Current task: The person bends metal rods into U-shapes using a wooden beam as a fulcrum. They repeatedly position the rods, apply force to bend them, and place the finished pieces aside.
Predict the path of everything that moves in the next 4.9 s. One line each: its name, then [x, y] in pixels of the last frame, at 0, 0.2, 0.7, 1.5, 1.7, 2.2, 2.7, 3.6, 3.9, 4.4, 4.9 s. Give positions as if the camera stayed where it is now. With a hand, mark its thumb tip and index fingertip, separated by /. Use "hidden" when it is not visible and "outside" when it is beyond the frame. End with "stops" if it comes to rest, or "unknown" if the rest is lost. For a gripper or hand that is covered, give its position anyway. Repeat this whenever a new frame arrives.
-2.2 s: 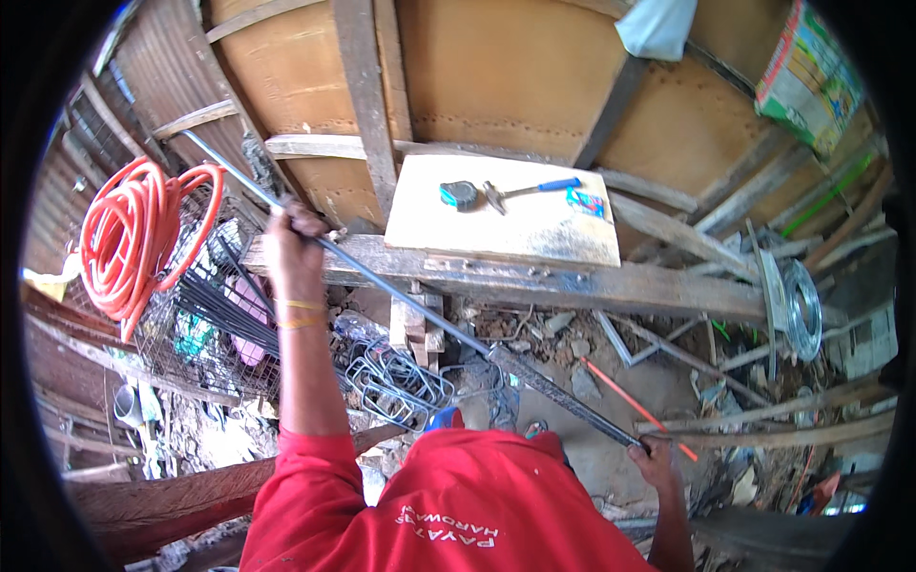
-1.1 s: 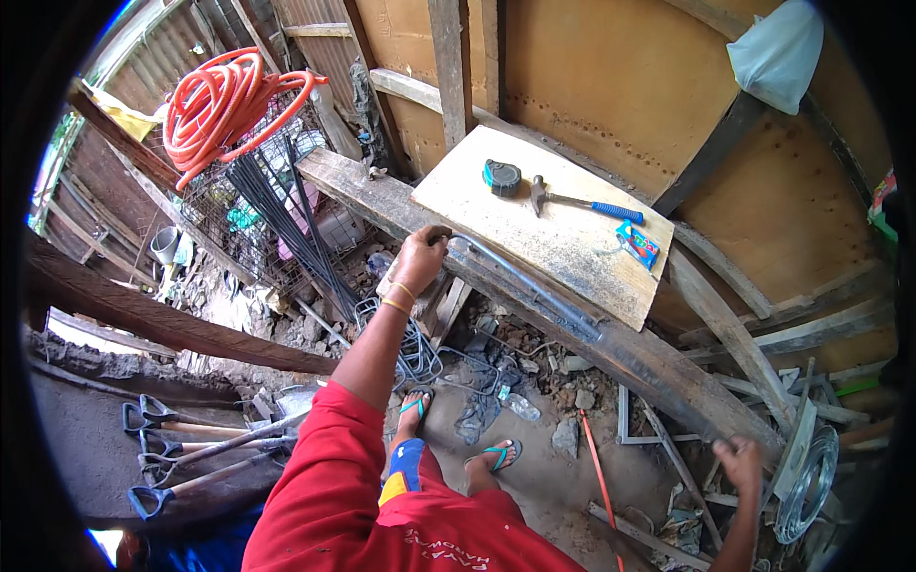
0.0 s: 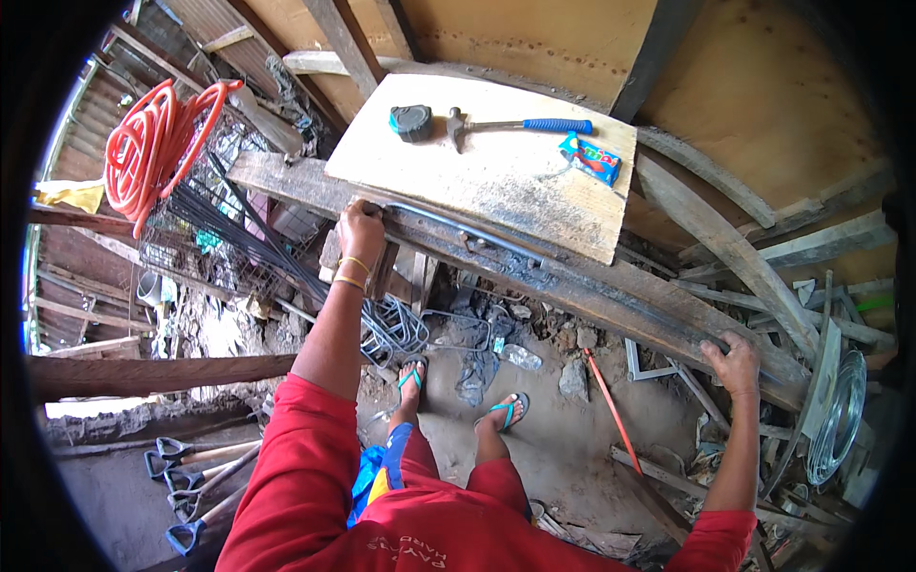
steel rebar rod: [458, 226] [459, 226] [462, 222] [464, 222] [465, 221] [464, 224] [465, 222] [478, 216] [468, 217] [469, 227] [480, 218]
metal bending pipe: [633, 303] [628, 303] [645, 303] [645, 306] [646, 303] [645, 307] [640, 302] [602, 373] [593, 371] stops
left hand: [376, 213]/[373, 211] [378, 213]/[375, 211] [380, 207]/[379, 209] [381, 206]/[374, 207] [383, 205]/[376, 206] [381, 206]/[377, 207] [380, 203]/[376, 205] [395, 198]/[391, 199] [386, 201]/[383, 206] [612, 429]/[612, 445] [618, 433]/[604, 448]
right hand: [705, 346]/[721, 342] [696, 345]/[714, 340] [728, 365]/[742, 349] [727, 359]/[736, 351] [729, 359]/[737, 352] [728, 362]/[736, 355] [736, 344]/[740, 347] [619, 488]/[630, 490] [613, 487]/[625, 485] [602, 495]/[612, 495] [586, 502]/[595, 503]

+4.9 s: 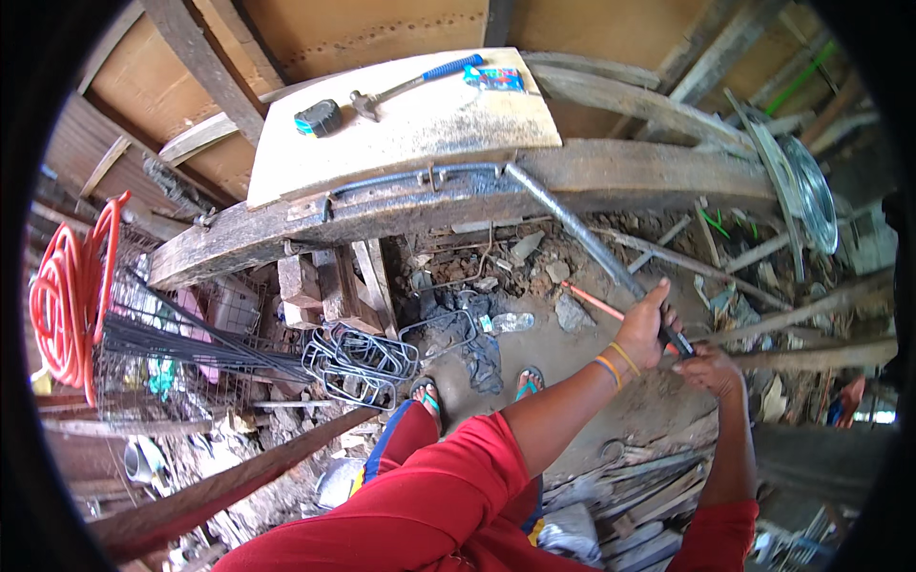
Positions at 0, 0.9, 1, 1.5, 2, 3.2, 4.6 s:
steel rebar rod: [422, 173] [420, 176] [416, 175] [418, 171] [413, 102] [425, 220] [425, 220]
metal bending pipe: [601, 253] [525, 305] [526, 298] [577, 314] [488, 287] [603, 175] [599, 189]
left hand: [665, 277]/[663, 302] [514, 365]/[511, 366] [465, 338]/[460, 324] [359, 185]/[355, 177] [380, 135]/[379, 130] [434, 292]/[451, 307] [424, 288]/[435, 306]
right hand: [678, 370]/[686, 367] [522, 434]/[516, 438] [520, 432]/[514, 435] [616, 451]/[574, 419] [498, 532]/[514, 501] [690, 175]/[693, 156] [686, 194]/[694, 182]

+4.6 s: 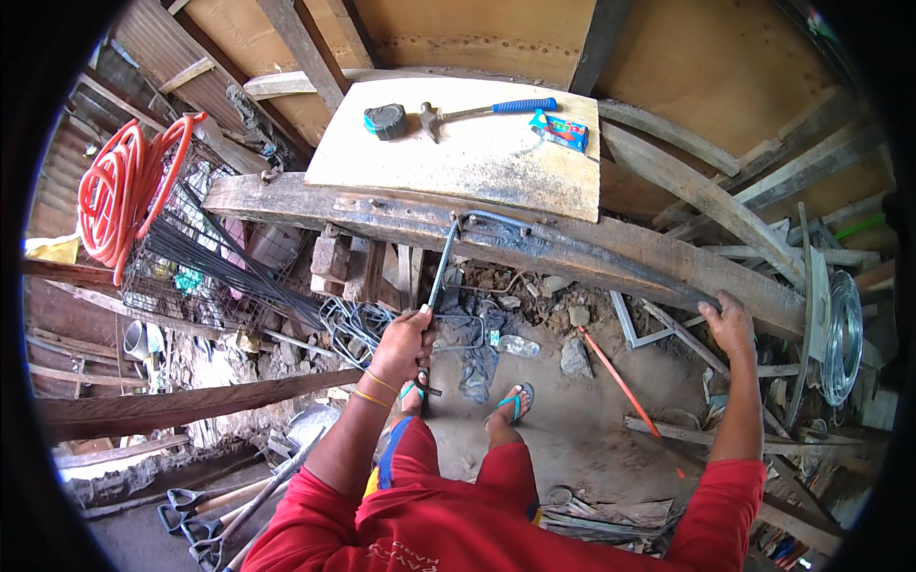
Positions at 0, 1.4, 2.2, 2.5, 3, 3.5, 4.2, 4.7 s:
steel rebar rod: [448, 250] [451, 248] [452, 267] [452, 260] [435, 266] [489, 209] [486, 212] [474, 170]
metal bending pipe: [627, 267] [567, 348] [519, 341] [506, 348] [496, 394] [515, 325] [601, 76] [610, 178]
left hand: [427, 308]/[430, 327] [523, 457]/[532, 443] [510, 429]/[495, 440] [486, 428]/[482, 433] [406, 392]/[427, 368] [496, 228]/[490, 223] [532, 13]/[516, 28] [451, 89]/[467, 101]
right hand: [705, 305]/[721, 295] [589, 452]/[581, 468] [483, 453]/[474, 460] [467, 448]/[454, 456] [476, 493]/[458, 468] [785, 308]/[589, 272] outside [871, 137]/[708, 125]

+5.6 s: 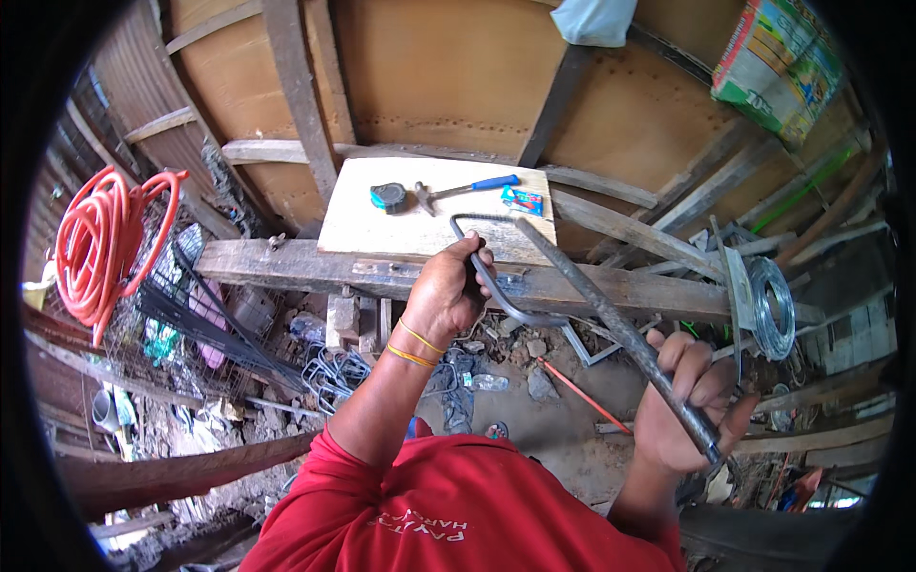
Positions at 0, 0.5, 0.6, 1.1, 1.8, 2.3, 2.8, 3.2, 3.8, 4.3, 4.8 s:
steel rebar rod: [477, 260] [387, 316] [387, 312] [362, 318] [392, 264] [402, 267] [403, 268] [401, 269] [404, 269] [410, 264] [413, 265]
metal bending pipe: [615, 322] [480, 349] [477, 348] [496, 346] [592, 273] [582, 289] [575, 293] [574, 293] [588, 287] stops
left hand: [469, 238]/[476, 248] [403, 337]/[410, 339] [392, 327]/[402, 328] [358, 288]/[369, 298] [370, 286]/[373, 293] stops
right hand: [739, 397]/[699, 379] [522, 425]/[516, 430] [521, 423]/[516, 433] [534, 426]/[551, 432] [654, 285]/[661, 273] [643, 300]/[647, 292] [641, 297]/[647, 292] [639, 298]/[646, 293] [567, 312]/[565, 319] [519, 308]/[504, 321] [508, 321]/[499, 339]

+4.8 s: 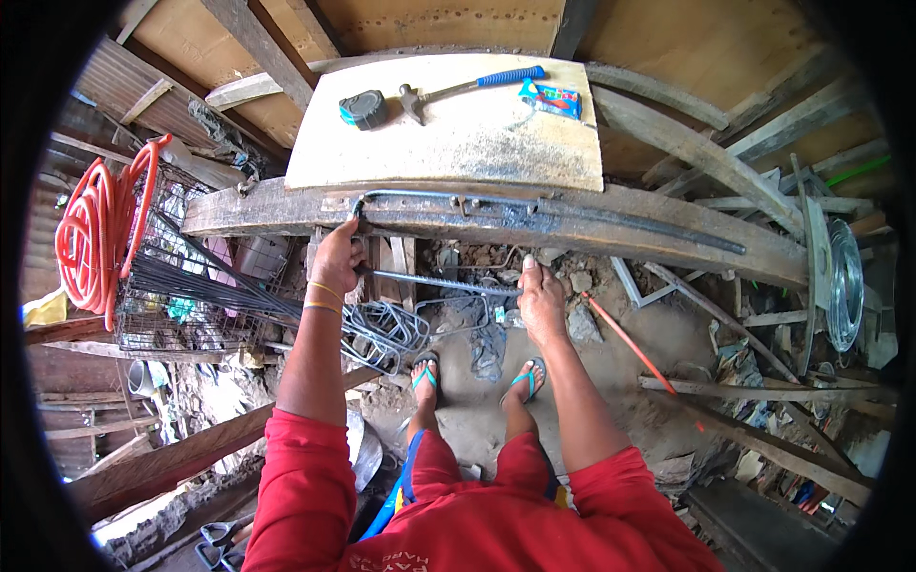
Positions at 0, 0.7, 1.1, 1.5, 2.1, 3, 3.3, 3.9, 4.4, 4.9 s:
steel rebar rod: [398, 193] [396, 199] [388, 199] [390, 197] [398, 181] [402, 191] [401, 191] [402, 191] [408, 187] [431, 172]
metal bending pipe: [644, 225] [634, 234] [630, 235] [626, 232] [636, 236] [624, 285] [621, 279] [622, 281] [620, 280] [581, 333]
left hand: [352, 217]/[355, 229] [350, 223]/[354, 233] [349, 223]/[355, 232] [350, 219]/[349, 231] [356, 207]/[358, 217] [352, 215]/[357, 227] [352, 216]/[358, 227] [353, 215]/[355, 226] [352, 212]/[358, 222] [368, 189]/[369, 200]
right hand: [531, 267]/[518, 289] [718, 255]/[723, 236] [719, 254]/[725, 241] [716, 237]/[721, 240] [721, 292]/[729, 299] [685, 364]/[699, 363] [683, 361]/[696, 362] [684, 362]/[697, 362] [680, 357]/[695, 361] [576, 432]/[599, 441]

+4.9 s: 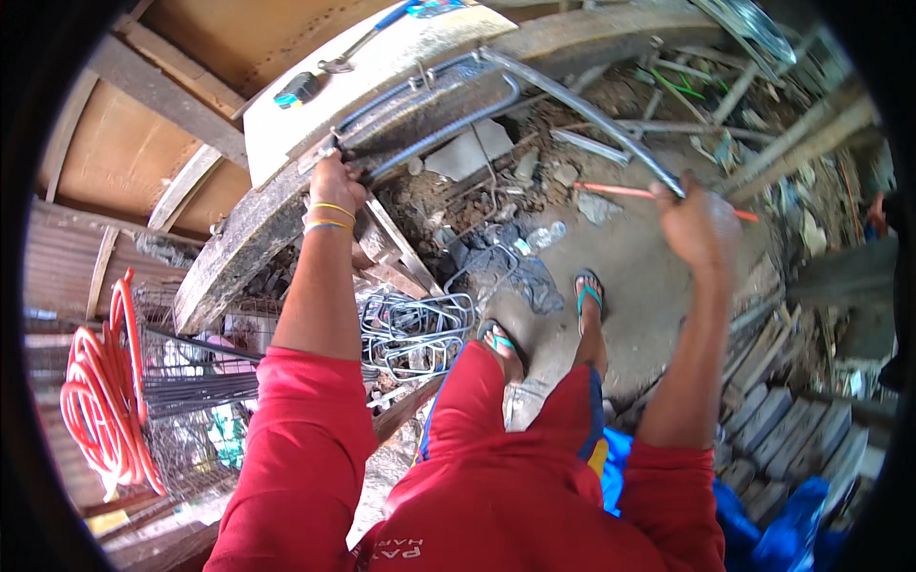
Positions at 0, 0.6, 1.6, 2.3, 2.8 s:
steel rebar rod: [379, 100] [368, 99] [375, 91] [387, 119] [370, 47]
metal bending pipe: [590, 112] [578, 111] [537, 125] [577, 246] [587, 118]
left hand: [334, 152]/[340, 156] [636, 139]/[655, 153] [566, 184]/[572, 203] [338, 175]/[348, 174] [314, 86]/[315, 87]
right hand: [663, 178]/[687, 186] [676, 209]/[688, 207] [591, 239]/[600, 258] [632, 341]/[640, 357] [685, 215]/[695, 242]

